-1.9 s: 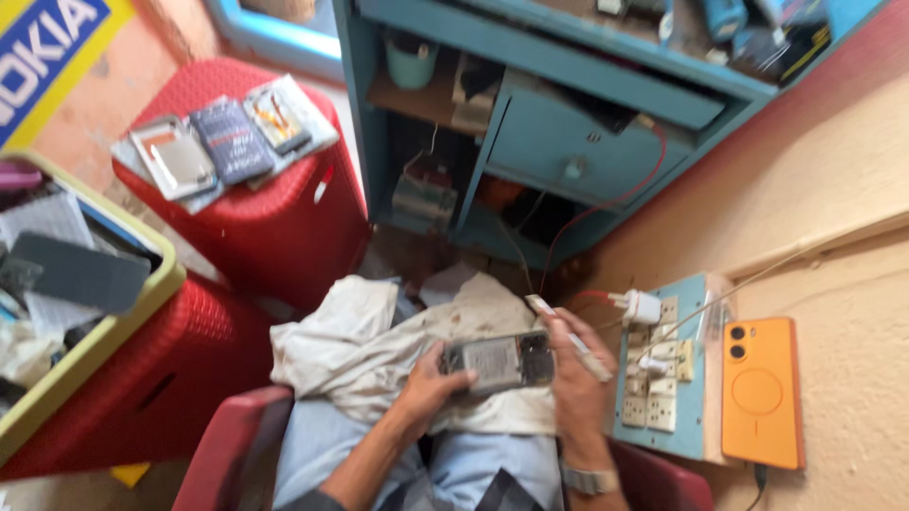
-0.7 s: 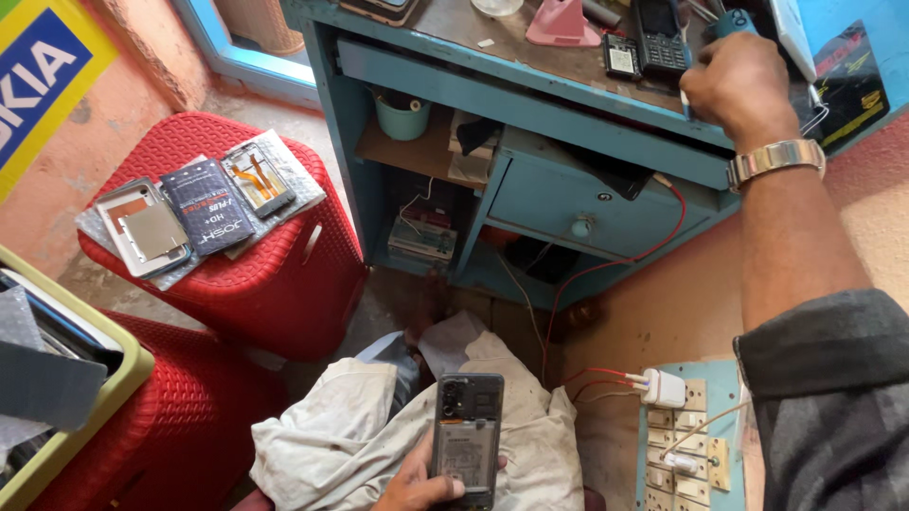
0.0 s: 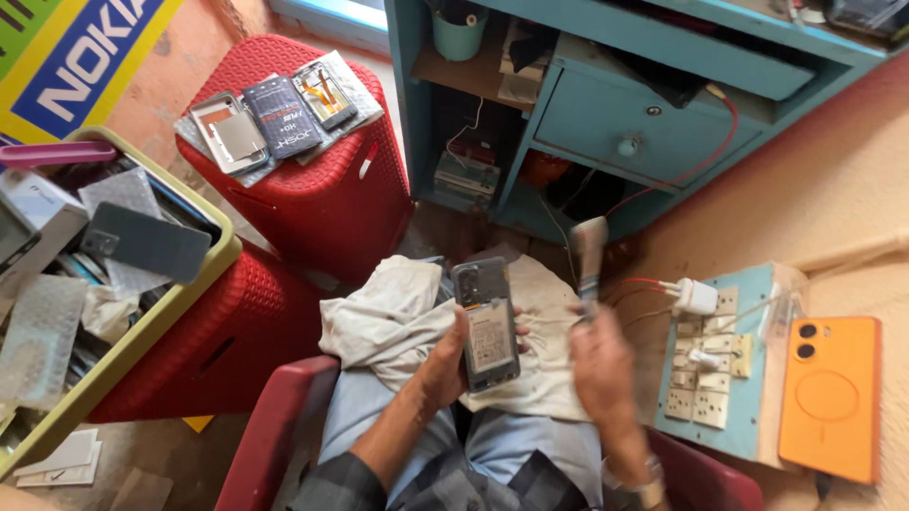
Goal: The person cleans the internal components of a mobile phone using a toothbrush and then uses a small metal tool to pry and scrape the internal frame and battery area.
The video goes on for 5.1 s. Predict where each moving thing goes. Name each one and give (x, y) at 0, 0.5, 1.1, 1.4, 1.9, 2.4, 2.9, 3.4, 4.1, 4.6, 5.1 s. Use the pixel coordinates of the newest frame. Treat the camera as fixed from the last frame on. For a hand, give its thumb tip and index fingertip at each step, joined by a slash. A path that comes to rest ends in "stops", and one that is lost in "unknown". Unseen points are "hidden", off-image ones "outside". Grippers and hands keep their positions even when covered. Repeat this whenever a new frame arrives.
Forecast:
opened phone with exposed battery: (487, 324) (481, 333) (482, 330) (474, 314) (413, 255) (421, 260) (446, 286) (459, 296) (427, 284) (451, 292) (468, 335)
blue and white toothbrush: (588, 287) (517, 319) (482, 316) (497, 309) (527, 362) (529, 329) (514, 288) (506, 291) (498, 338) (469, 318) (521, 303)
left hand: (455, 304)/(518, 308) (445, 312)/(510, 305) (442, 302)/(515, 308) (438, 283)/(502, 292) (355, 231)/(417, 199) (358, 241)/(422, 202) (387, 263)/(464, 237) (406, 273)/(484, 254) (368, 266)/(445, 241) (394, 271)/(475, 250) (429, 287)/(501, 300)
right hand: (578, 323)/(570, 306) (520, 349)/(522, 317) (503, 343)/(496, 309) (514, 337)/(508, 300) (536, 379)/(535, 351) (538, 353)/(534, 322) (527, 323)/(531, 292) (517, 322)/(517, 286) (511, 364)/(510, 331) (493, 348)/(480, 313) (555, 325)/(537, 297)

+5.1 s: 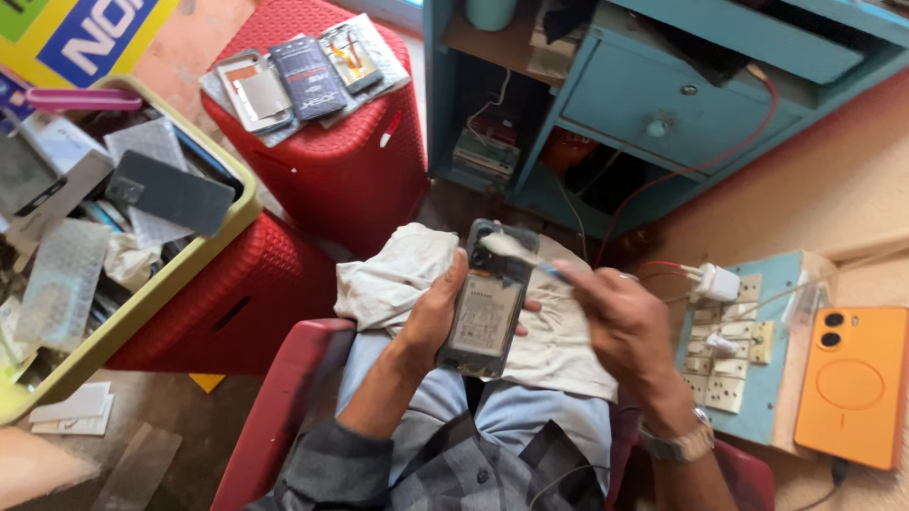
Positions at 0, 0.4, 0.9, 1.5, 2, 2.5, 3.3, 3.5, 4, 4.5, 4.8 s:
blue and white toothbrush: (547, 267) (558, 254) (557, 252) (523, 277) (508, 284) (499, 291) (639, 215) (804, 56) outside outside outside
left hand: (454, 248)/(523, 267) (451, 258)/(524, 278) (451, 264)/(521, 275) (505, 304)/(486, 238) (493, 320)/(476, 236) (482, 312)/(473, 230) (474, 308)/(499, 262) (476, 281)/(497, 257) (483, 302)/(498, 281) (475, 304)/(494, 284) (483, 295)/(503, 280)
right hand: (577, 294)/(560, 264) (599, 271)/(570, 246) (594, 261)/(567, 240) (555, 298)/(539, 268) (520, 321)/(520, 284) (512, 331)/(510, 300) (634, 256)/(647, 220) (780, 114)/(823, 62) outside (810, 30)/(824, 31) (812, 35)/(827, 36)

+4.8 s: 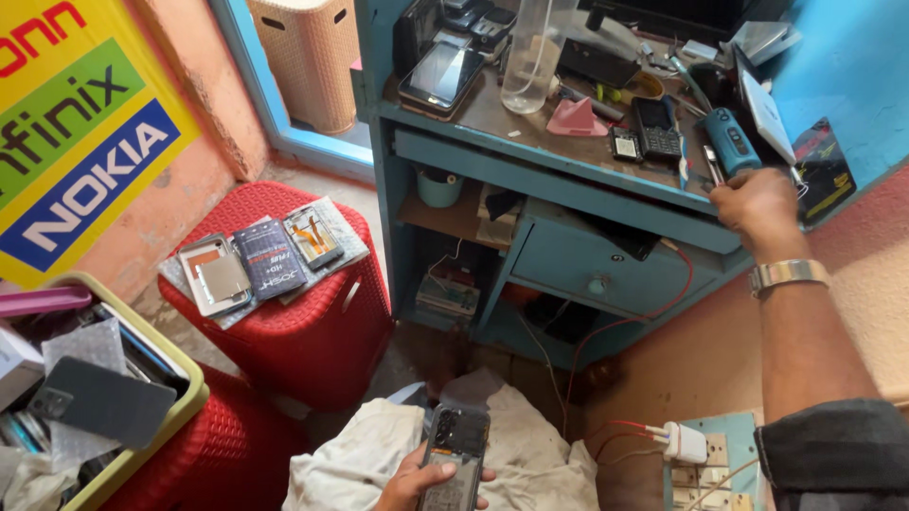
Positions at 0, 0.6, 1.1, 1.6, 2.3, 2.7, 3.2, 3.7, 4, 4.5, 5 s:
opened phone with exposed battery: (453, 463) (464, 500) outside stops
slim metal prying tool: (714, 169) (756, 241) (577, 449) (580, 494) (566, 482) (564, 470) (563, 463) (566, 480) (566, 484) (567, 494) (567, 493)
left hand: (447, 466)/(469, 439) (469, 491)/(487, 463) outside/(502, 485) outside/(500, 477) outside/(498, 490) stops
right hand: (714, 193)/(727, 192) (756, 281)/(750, 277) (580, 484)/(564, 465) (540, 493)/(542, 480) (524, 490)/(524, 478) (525, 487)/(524, 477) (525, 483)/(522, 473) (523, 491)/(521, 481) stops

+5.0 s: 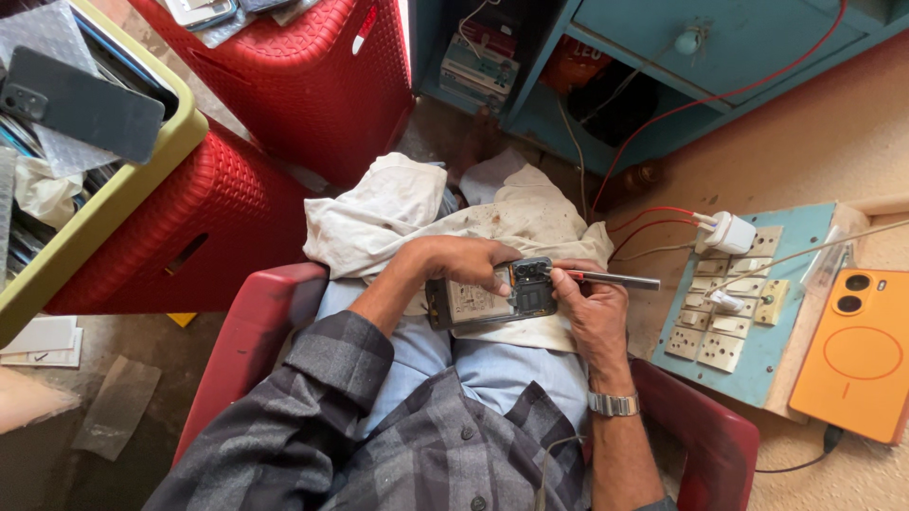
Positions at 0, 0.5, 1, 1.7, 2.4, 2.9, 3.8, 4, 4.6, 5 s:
opened phone with exposed battery: (491, 295) (498, 293) (525, 295) (528, 297) (533, 293) (536, 295) (535, 296) (532, 296) (514, 296) (512, 297)
slim metal prying tool: (602, 277) (612, 282) (586, 297) (586, 297) (594, 296) (611, 287) (609, 290) (614, 282) (621, 255) (618, 267)
left hand: (504, 296)/(521, 268) (513, 292)/(528, 267) (538, 282)/(535, 261) (539, 283)/(539, 263) (544, 281)/(545, 264) (547, 283)/(551, 262) (548, 285)/(547, 261) (547, 286)/(543, 261) (524, 295)/(537, 261) (524, 293)/(533, 260)
right hand: (554, 274)/(552, 266) (566, 271)/(567, 259) (556, 280)/(560, 261) (554, 280)/(557, 261) (564, 277)/(566, 260) (583, 268)/(578, 250) (581, 270)/(575, 254) (586, 265)/(576, 252) (588, 254)/(574, 249) (585, 262)/(576, 253)

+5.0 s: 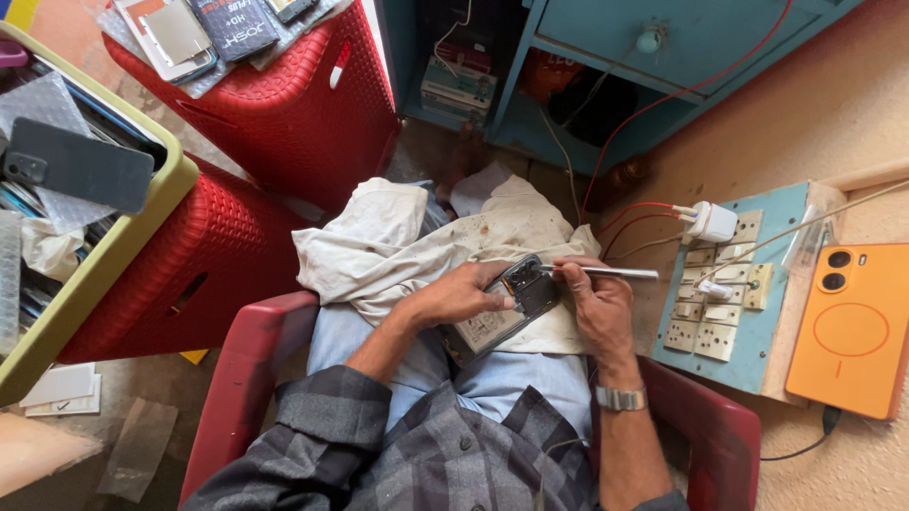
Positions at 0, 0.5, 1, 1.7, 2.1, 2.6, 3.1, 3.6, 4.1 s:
opened phone with exposed battery: (501, 309) (517, 312) (519, 303) (483, 280) (476, 285) (494, 286) (503, 280) (515, 276) (524, 288)
slim metal prying tool: (599, 270) (573, 303) (603, 294) (608, 322) (587, 313) (539, 279) (535, 282) (539, 278) (586, 288)
left hand: (512, 305)/(519, 272) (528, 296)/(524, 274) (529, 289)/(525, 272) (493, 270)/(494, 253) (484, 277)/(491, 258) (502, 271)/(503, 256) (502, 256)/(512, 241) (510, 246)/(519, 232) (522, 265)/(514, 252)
right hand: (567, 269)/(558, 260) (546, 283)/(551, 267) (577, 277)/(571, 261) (594, 305)/(572, 291) (567, 303)/(568, 282) (533, 291)/(525, 263) (538, 286)/(519, 255) (540, 282)/(525, 248) (561, 268)/(563, 248)

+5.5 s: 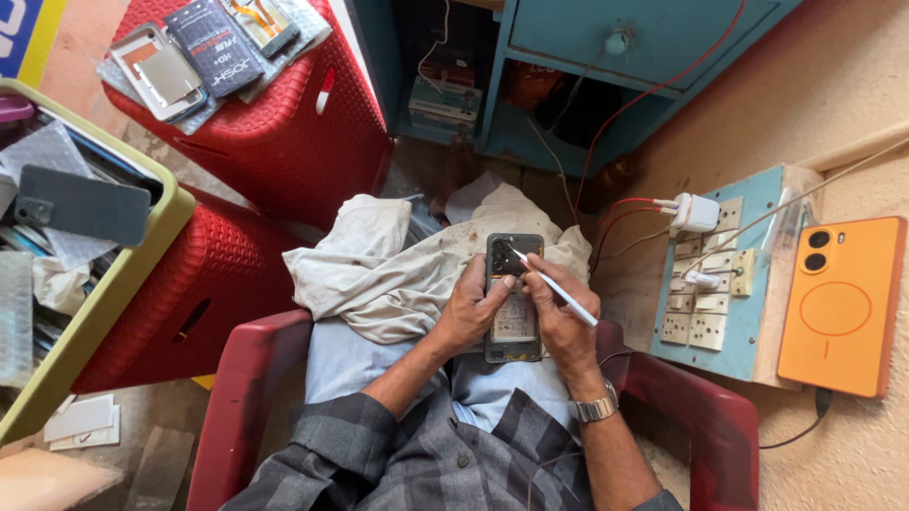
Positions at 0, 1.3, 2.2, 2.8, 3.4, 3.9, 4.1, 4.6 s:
opened phone with exposed battery: (514, 298) (498, 318) (488, 313) stops
slim metal prying tool: (554, 287) (576, 280) (577, 300) (578, 298) (585, 296) (581, 294) (577, 294) (569, 302)
left hand: (509, 277)/(504, 269) (513, 295)/(520, 258) (504, 295)/(512, 253) stops
right hand: (528, 276)/(529, 254) (551, 269)/(549, 251) (548, 289)/(546, 277) (552, 287)/(550, 273) (558, 285)/(553, 271) (553, 284)/(550, 270) (551, 286)/(548, 270) (542, 291)/(542, 278)

